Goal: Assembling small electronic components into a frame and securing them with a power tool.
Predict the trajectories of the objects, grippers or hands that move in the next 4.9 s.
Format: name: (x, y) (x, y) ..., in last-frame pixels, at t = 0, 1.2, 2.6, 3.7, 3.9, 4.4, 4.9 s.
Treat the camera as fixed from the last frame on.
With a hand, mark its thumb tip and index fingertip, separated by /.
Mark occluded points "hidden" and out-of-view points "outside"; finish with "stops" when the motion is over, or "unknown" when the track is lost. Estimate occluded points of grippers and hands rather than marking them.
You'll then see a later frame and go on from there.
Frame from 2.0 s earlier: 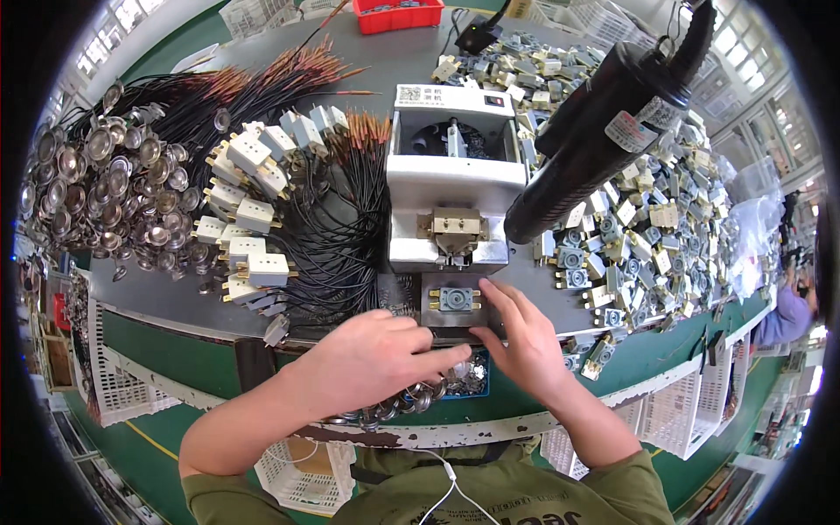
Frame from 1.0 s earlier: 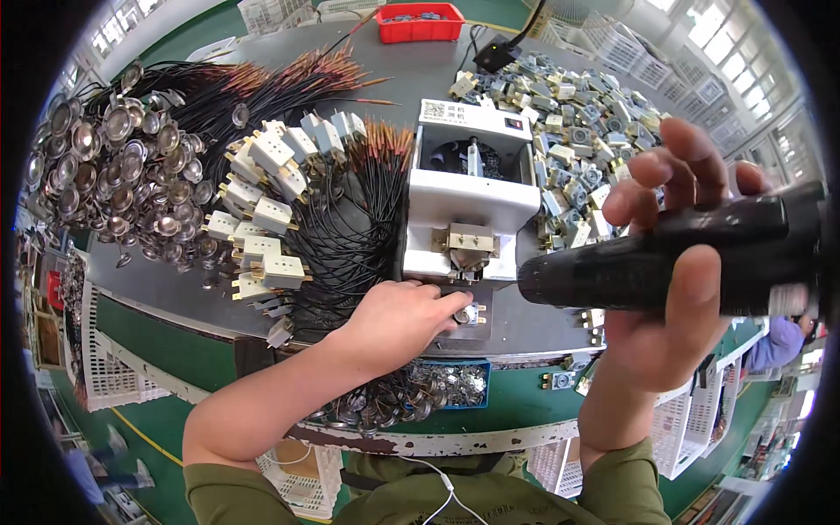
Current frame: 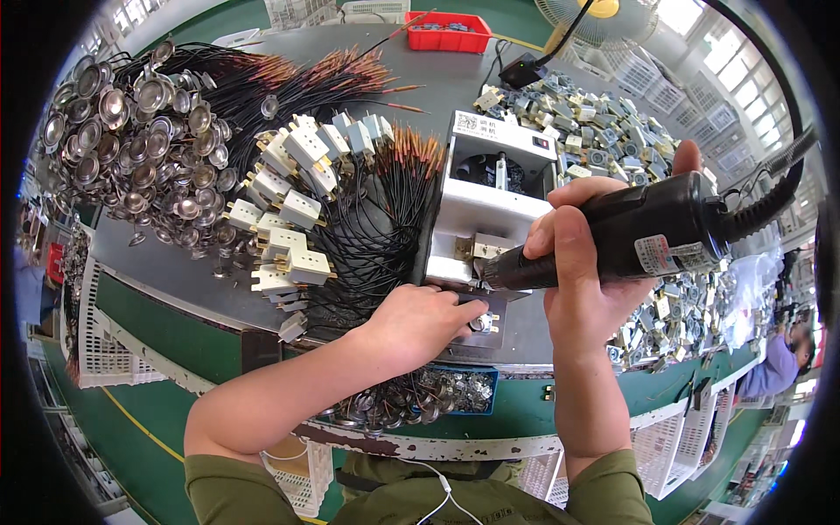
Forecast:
black electric screwdriver: (614, 236) hidden (593, 289) (621, 250) (608, 241) (616, 250) (632, 276)
left hand: (465, 334)/(469, 313) (466, 334)/(474, 308) (459, 335)/(475, 308) (471, 404)/(480, 397) (475, 406)/(484, 397) (449, 382)/(461, 372) (445, 333)/(455, 328)

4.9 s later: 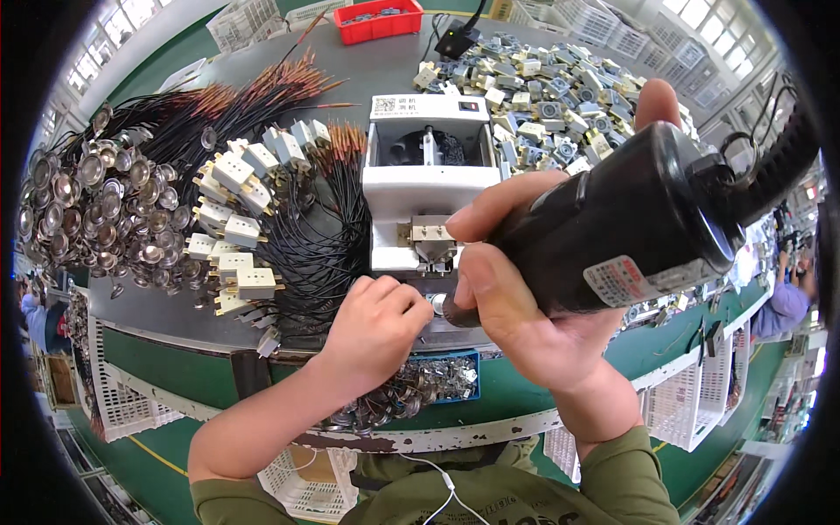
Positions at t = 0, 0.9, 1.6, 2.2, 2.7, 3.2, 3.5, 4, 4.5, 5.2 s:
black electric screwdriver: (604, 231) (508, 243) (499, 229) (467, 247) (517, 249) (602, 196) (593, 208) (593, 205) (571, 142) (571, 142)
thermostat switch body with brass terminals: (436, 304) (436, 304) (436, 304) (436, 304) (436, 304) (450, 329) (424, 325) (423, 324) (244, 224) (235, 241)
metal sensor disc with black-sleeved tube: (440, 304) hidden hidden hidden (431, 306) (439, 330) (406, 320) (407, 322) hidden hidden
left hand: (416, 322)/(424, 316) (423, 321)/(422, 314) (422, 323)/(422, 316) (425, 312)/(422, 298) (434, 319)/(433, 293) (424, 343)/(450, 317) (403, 342)/(419, 300) (406, 343)/(421, 303) (223, 247)/(225, 232) (381, 311)/(389, 305)
right hand: (473, 248)/(599, 101) (419, 254)/(564, 134) (417, 243)/(545, 122) (394, 273)/(474, 132) (442, 258)/(572, 110) (530, 198)/(624, 103) (519, 210)/(614, 109) (504, 220)/(596, 115) (587, 252)/(605, 215) (510, 323)/(508, 289)

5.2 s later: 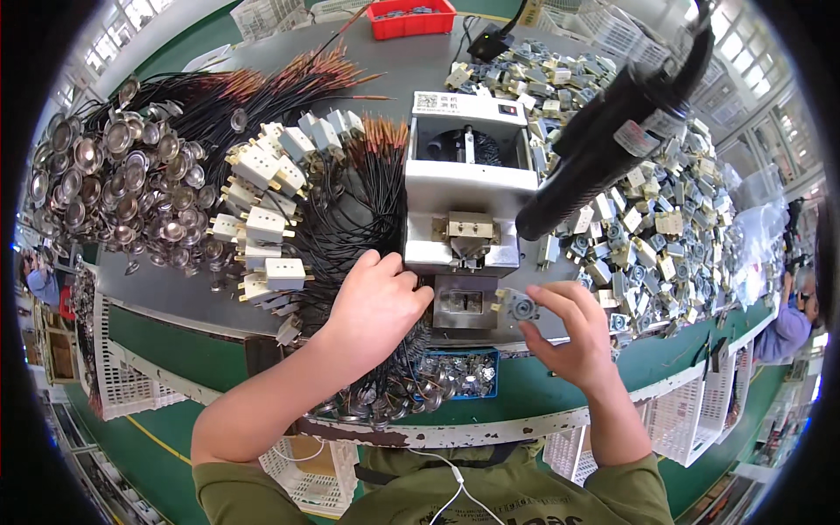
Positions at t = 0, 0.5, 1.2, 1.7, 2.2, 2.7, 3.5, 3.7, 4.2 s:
thermostat switch body with brass terminals: (520, 307) (495, 298) (461, 300) (472, 302) stops
metal sensor disc with black-sleeved tube: hidden hidden hidden (445, 376) (510, 376) (510, 367) (517, 337) (504, 334) (516, 321)
left hand: (404, 305)/(412, 299) (408, 304)/(412, 293) (406, 301)/(411, 284) (398, 296)/(393, 276) (413, 298)/(412, 286) (457, 313)/(464, 306) (450, 351)/(461, 335) (444, 348)/(452, 331) (464, 349)/(468, 330)
right hand: (530, 323)/(534, 289) (503, 323)/(494, 301) (481, 314)/(469, 299) (436, 377)/(446, 363) (492, 383)/(479, 363) (491, 376)/(486, 348) (506, 349)/(496, 325) (503, 341)/(482, 315) (527, 317)/(513, 295)

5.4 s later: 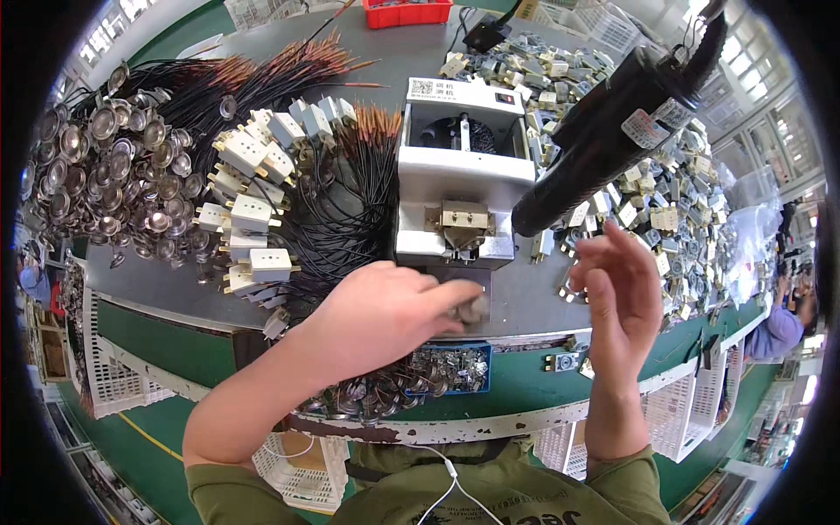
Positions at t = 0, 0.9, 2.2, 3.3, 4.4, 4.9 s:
black electric screwdriver: (609, 142) (660, 197) (587, 189) (592, 248) (640, 259) (647, 214)
metal sensor disc with black-sleeved tube: (471, 310) (465, 294) stops
left hand: (454, 335)/(467, 301) (447, 308)/(459, 281) (448, 308)/(460, 281) (447, 311)/(458, 282) (458, 357)/(468, 348) (465, 378)/(470, 369)
right hand: (592, 279)/(605, 224) (623, 151)/(729, 74) (495, 167)/(671, 80) (500, 247)/(646, 131) (547, 239)/(674, 123) (631, 172)/(732, 123)

